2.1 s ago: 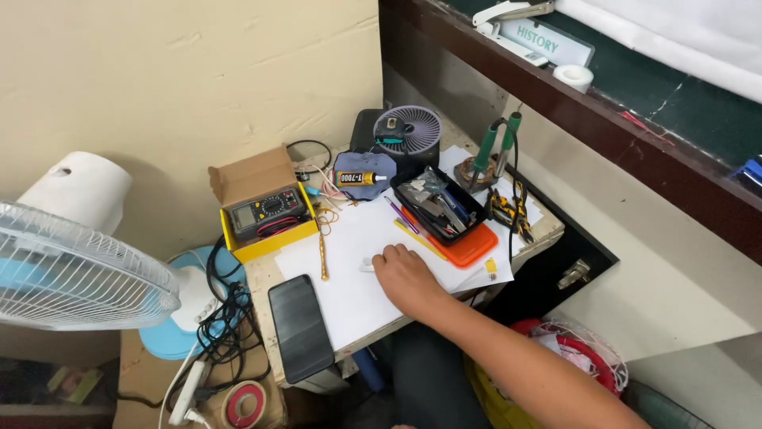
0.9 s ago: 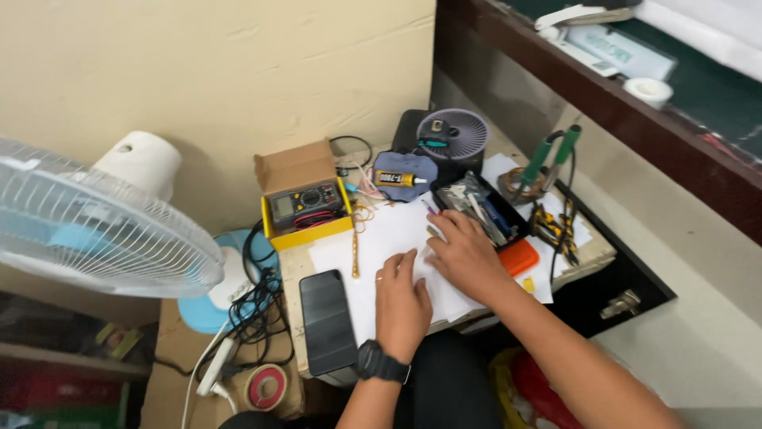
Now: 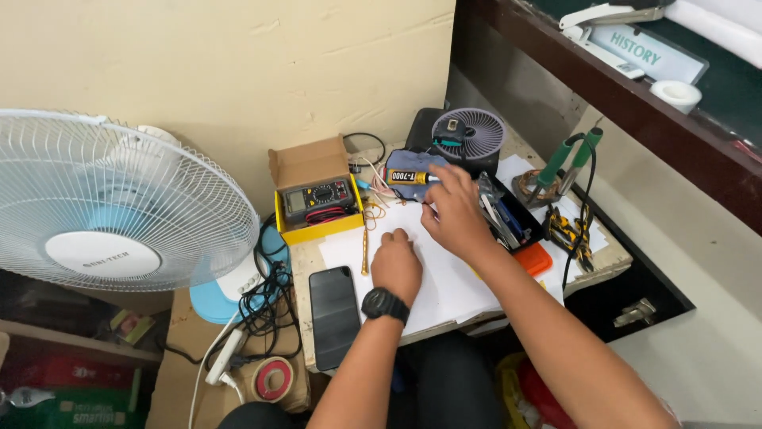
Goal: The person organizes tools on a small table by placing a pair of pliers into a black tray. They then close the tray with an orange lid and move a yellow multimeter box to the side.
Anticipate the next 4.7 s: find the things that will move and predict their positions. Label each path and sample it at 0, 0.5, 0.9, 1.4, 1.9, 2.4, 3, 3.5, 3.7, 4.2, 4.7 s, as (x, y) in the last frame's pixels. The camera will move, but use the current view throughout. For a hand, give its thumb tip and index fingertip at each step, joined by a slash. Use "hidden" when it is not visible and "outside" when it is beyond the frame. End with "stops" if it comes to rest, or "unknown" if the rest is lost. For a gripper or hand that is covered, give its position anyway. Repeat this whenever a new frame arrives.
black plastic tray: (505, 214) (505, 214) (505, 214) (505, 214) (492, 210) (473, 218) (422, 266) stops
purple craft knife: (446, 264) (442, 302) (443, 311) (474, 290) (472, 228) (450, 228) (407, 283) stops
small clear plastic cap: (413, 269) (411, 286) (426, 310) hidden hidden hidden hidden hidden hidden hidden hidden
thin yellow brush tool: (463, 250) (463, 250) (463, 250) (463, 250) (463, 250) (463, 250) (463, 250) (451, 222) (447, 213) (414, 269) (408, 281)
left hand: (407, 246)/(403, 243) (399, 276)/(403, 271) (414, 291)/(412, 288) (428, 297)/(422, 278) (441, 316)/(440, 304) (420, 304)/(414, 285) (427, 311)/(409, 285) (429, 313)/(394, 281) (429, 313)/(394, 280) (427, 316)/(392, 281) (400, 307)/(393, 277)
right hand: (428, 209)/(432, 203) (439, 301)/(427, 293) (444, 314)/(435, 301) (458, 288)/(452, 278) (473, 248)/(487, 244) (454, 258)/(459, 251) (460, 222)/(452, 216) (441, 226)/(436, 224) (442, 216)/(438, 211) (434, 296)/(432, 291) (437, 296)/(419, 284)

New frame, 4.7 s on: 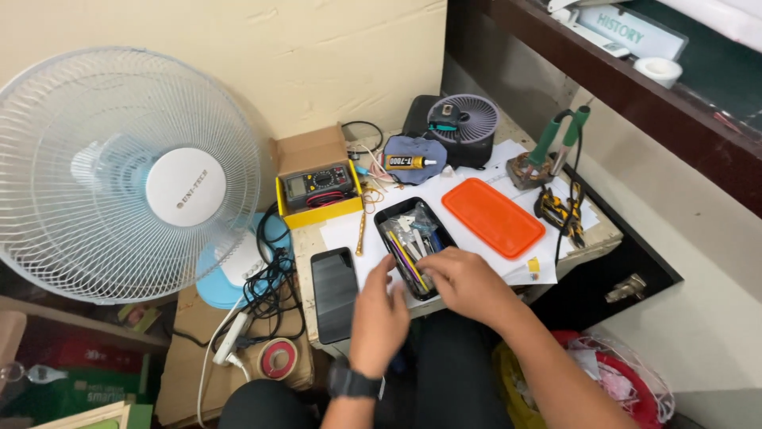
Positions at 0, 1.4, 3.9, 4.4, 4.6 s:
black plastic tray: (418, 245) (418, 245) (422, 245) (493, 208) (432, 247)
purple craft knife: (404, 263) hidden (406, 260) (470, 222) (411, 262)
thin yellow brush tool: (407, 260) hidden (412, 260) (475, 224) (416, 259)
gold metal pen tool: (361, 232) (454, 245) (448, 241) (522, 209) (457, 246)
left hand: (400, 285)/(392, 257) (415, 250)/(425, 242) (448, 399)/(450, 405) (447, 401)/(449, 400) (434, 364)/(435, 351)
right hand: (435, 273)/(417, 263) (467, 265)/(468, 258) (466, 246)/(464, 259) (548, 214)/(529, 216) (475, 252)/(464, 251)

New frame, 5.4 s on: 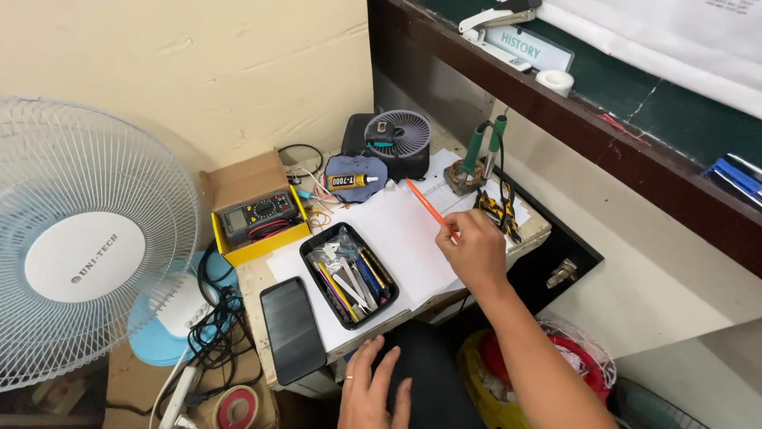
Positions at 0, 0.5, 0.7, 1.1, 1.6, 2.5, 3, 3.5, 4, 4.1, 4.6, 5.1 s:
orange lid: (433, 212) (413, 240) stops
yellow-black long-nose pliers: (497, 214) (497, 214) (497, 214) (490, 208) (492, 205) (526, 201) (577, 242) (419, 363) (363, 390) (356, 390) (404, 304) (381, 343)
yellow-black combination pliers: hidden hidden hidden hidden hidden (520, 205) (565, 236) (408, 369) (355, 401) (353, 404) (324, 403) (341, 408)
left hand: (407, 378)/(399, 349) (401, 352)/(384, 301) (402, 354)/(383, 302) (400, 359)/(383, 303) (392, 351)/(389, 313) (394, 355)/(392, 313) (392, 355)/(389, 314) (382, 375)/(388, 333) (335, 372)/(353, 359) (324, 374)/(336, 363) (318, 378)/(325, 371) (353, 378)/(356, 377)
right hand: (452, 228)/(449, 224) (445, 252)/(442, 248) (524, 233)/(517, 227) (482, 219)/(496, 205) (481, 209)/(501, 207) (517, 202)/(537, 201) (562, 245)/(586, 243) (413, 369)/(417, 343) (366, 404)/(359, 371) (363, 405)/(352, 371) (417, 305)/(401, 280) (398, 357)/(375, 315)

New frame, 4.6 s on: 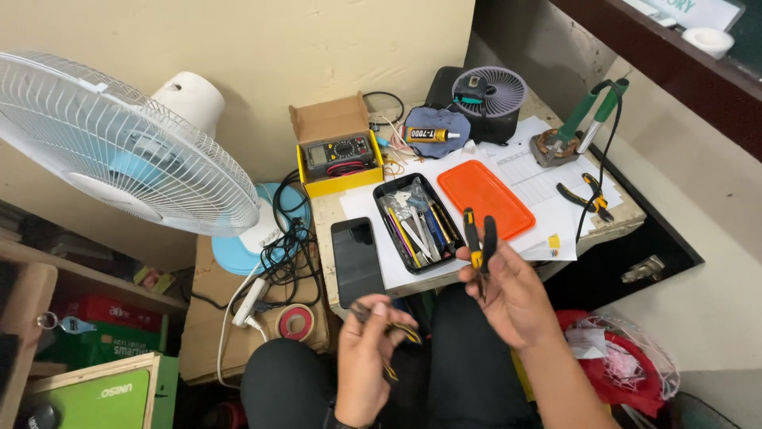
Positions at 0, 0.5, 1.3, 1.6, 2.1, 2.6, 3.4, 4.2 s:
yellow-black long-nose pliers: (479, 254) (447, 287) (429, 199) (412, 202) (411, 207) (409, 208) (422, 207) (422, 207)
yellow-black combination pliers: (383, 329) (395, 339) (408, 335) (406, 338) (410, 340) (411, 341) (389, 313) (428, 244)
left hand: (381, 306)/(388, 302) (411, 315)/(413, 315) (403, 302)/(426, 302) (402, 308)/(421, 309) (409, 310)/(424, 311) (411, 308)/(425, 311) (373, 287)/(401, 279) (404, 249)/(425, 211)
right hand: (490, 258)/(476, 232) (459, 305)/(442, 262) (444, 211)/(438, 199) (430, 204)/(426, 202) (424, 204)/(424, 206) (402, 217)/(415, 205) (438, 286)/(428, 277) (454, 259)/(443, 244)

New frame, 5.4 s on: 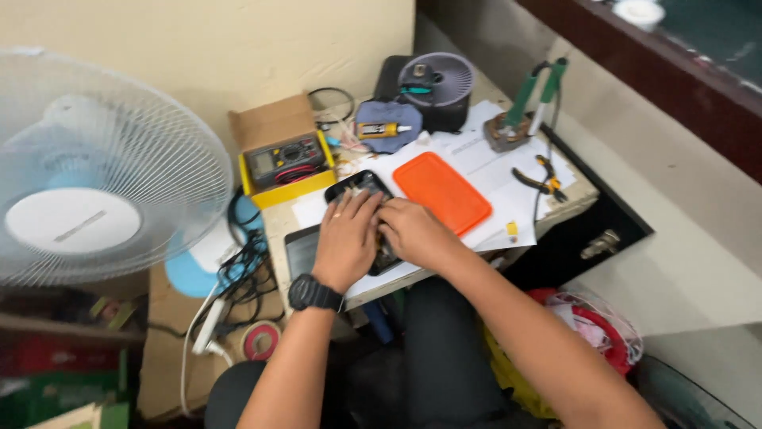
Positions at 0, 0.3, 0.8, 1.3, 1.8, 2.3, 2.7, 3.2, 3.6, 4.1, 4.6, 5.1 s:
yellow-black cutting pliers: (545, 181) (545, 181) (547, 181) (435, 229) (388, 221) (383, 218) (395, 213) (400, 211) (387, 211) (381, 219) (379, 221) (375, 216)
left hand: (372, 222)/(380, 194) (386, 229)/(382, 201) (392, 229)/(375, 196) (346, 213)/(347, 179) (370, 213)/(369, 202) (348, 212)/(348, 185) (374, 217)/(359, 190) (375, 226)/(377, 202) (375, 222)/(373, 201) (372, 225)/(372, 203) stops
right hand: (380, 224)/(376, 221) (549, 187)/(541, 181) (546, 185)/(551, 172) (427, 243)/(435, 221) (384, 227)/(388, 211) (384, 231)/(385, 221) (401, 213)/(401, 210) (406, 215)/(409, 209) (396, 226)/(401, 219) (388, 233)/(397, 223) (381, 236)/(392, 227) (381, 230)/(363, 194)

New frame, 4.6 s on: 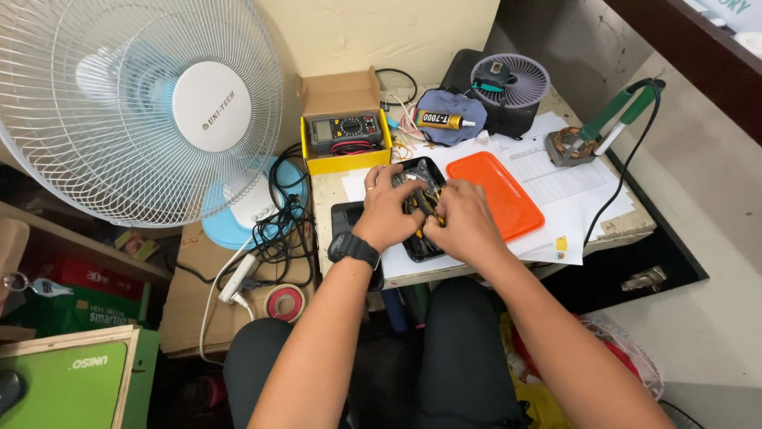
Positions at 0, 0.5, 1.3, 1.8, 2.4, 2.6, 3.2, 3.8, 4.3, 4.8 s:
yellow-black cutting pliers: (431, 209) (427, 203) (425, 203) (424, 208) (428, 210) (431, 212) (438, 210) (453, 214) (455, 213) (464, 213)
left hand: (421, 212)/(424, 189) (420, 214)/(422, 190) (419, 216)/(421, 185) (421, 221)/(418, 185) (409, 213)/(405, 180) (411, 214)/(406, 182) (411, 210)/(405, 179) (382, 185)/(382, 163) (441, 209)/(438, 184) (443, 206)/(436, 189)
right hand: (430, 223)/(443, 216) (432, 217)/(422, 178) (428, 215)/(420, 202) (427, 214)/(422, 201) (443, 228)/(424, 207) (443, 238)/(430, 199) (475, 194)/(463, 182) (459, 231)/(469, 220) (455, 230)/(471, 213) (461, 219)/(473, 216)

